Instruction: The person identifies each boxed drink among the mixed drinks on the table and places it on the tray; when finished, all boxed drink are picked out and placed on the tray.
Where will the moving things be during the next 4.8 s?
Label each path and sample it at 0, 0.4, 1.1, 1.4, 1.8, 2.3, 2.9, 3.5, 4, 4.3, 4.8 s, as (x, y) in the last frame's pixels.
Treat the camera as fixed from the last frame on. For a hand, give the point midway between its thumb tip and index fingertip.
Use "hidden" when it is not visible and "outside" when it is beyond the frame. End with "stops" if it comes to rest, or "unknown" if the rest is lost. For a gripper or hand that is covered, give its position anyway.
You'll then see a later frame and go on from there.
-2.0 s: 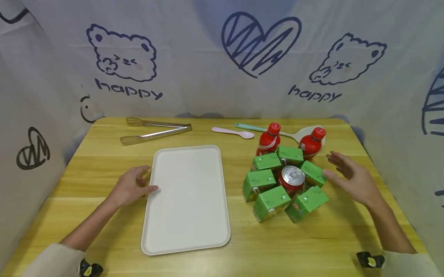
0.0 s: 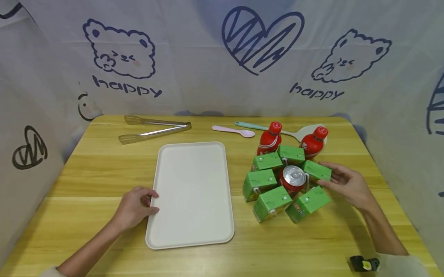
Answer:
green drink carton: (316, 173) (317, 172) (326, 161) (332, 153) (316, 148) (267, 149) (219, 153) (184, 156) (174, 152) (173, 150) (171, 147)
right hand: (314, 170) (313, 170) (328, 156) (334, 147) (318, 143) (270, 143) (220, 146) (184, 148) (173, 144) (172, 142) (170, 140)

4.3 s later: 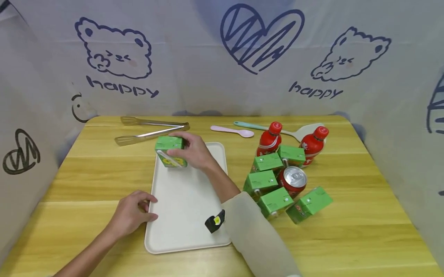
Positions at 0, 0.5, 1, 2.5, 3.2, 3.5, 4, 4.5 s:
right hand: (170, 144) (168, 141) (168, 139) (169, 159) (212, 187) (245, 196) (301, 195) (318, 189)

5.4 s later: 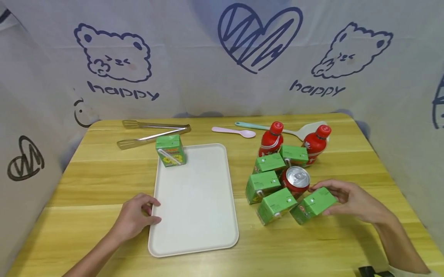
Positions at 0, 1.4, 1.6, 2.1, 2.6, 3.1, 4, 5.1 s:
white rectangular tray: (194, 198) (194, 198) (193, 198) (193, 198) (193, 198) (193, 198) (193, 217) (192, 200)
green drink carton: (314, 205) (320, 210) (325, 210) (323, 213) (302, 222) (254, 226) (185, 196) (170, 170)
right hand: (313, 197) (319, 198) (324, 199) (323, 202) (299, 209) (253, 211) (186, 185) (170, 161)

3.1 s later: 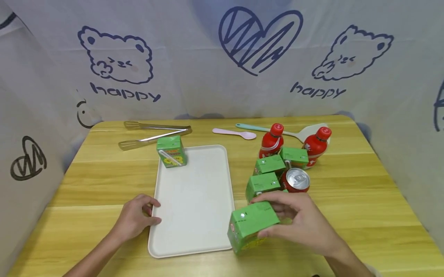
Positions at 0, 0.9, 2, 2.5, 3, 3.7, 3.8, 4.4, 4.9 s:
white rectangular tray: (194, 199) (194, 218) (193, 200) (192, 200) (193, 200) (190, 206) (191, 206) (194, 200) (194, 200)
green drink carton: (253, 226) (184, 196) (170, 171) stops
right hand: (253, 212) (186, 185) (171, 162) (170, 161) (170, 159) (180, 172) (183, 177) (224, 195) (280, 169)

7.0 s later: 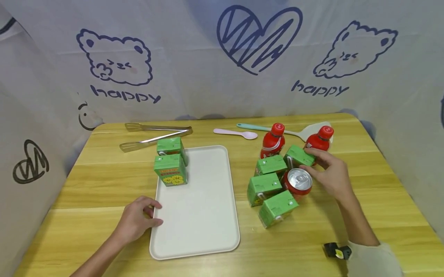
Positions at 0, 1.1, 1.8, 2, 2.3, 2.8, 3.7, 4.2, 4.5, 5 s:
white rectangular tray: (196, 200) (195, 201) (195, 200) (195, 200) (195, 201) (194, 200) (195, 200) (191, 209) (195, 216) (194, 214)
green drink carton: (299, 157) (302, 156) (304, 152) (307, 148) (312, 141) (302, 142) (245, 171) (208, 189) (190, 193) (175, 192)
right hand: (297, 158) (302, 155) (308, 146) (311, 141) (316, 134) (308, 135) (250, 164) (211, 181) (193, 184) (177, 183)

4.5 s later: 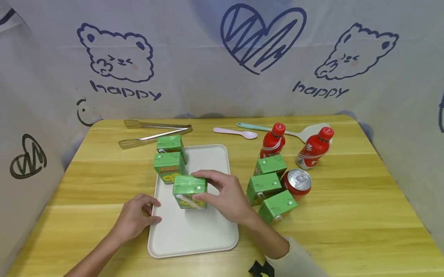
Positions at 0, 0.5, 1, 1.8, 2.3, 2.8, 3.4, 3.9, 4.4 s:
white rectangular tray: (194, 215) (193, 212) (193, 211) (192, 213) (193, 200) stops
green drink carton: (190, 192) (175, 191) (170, 189) stops
right hand: (193, 183) (177, 182) (171, 180) (173, 182) (195, 193) (246, 204) (274, 203) (272, 206) (273, 207)

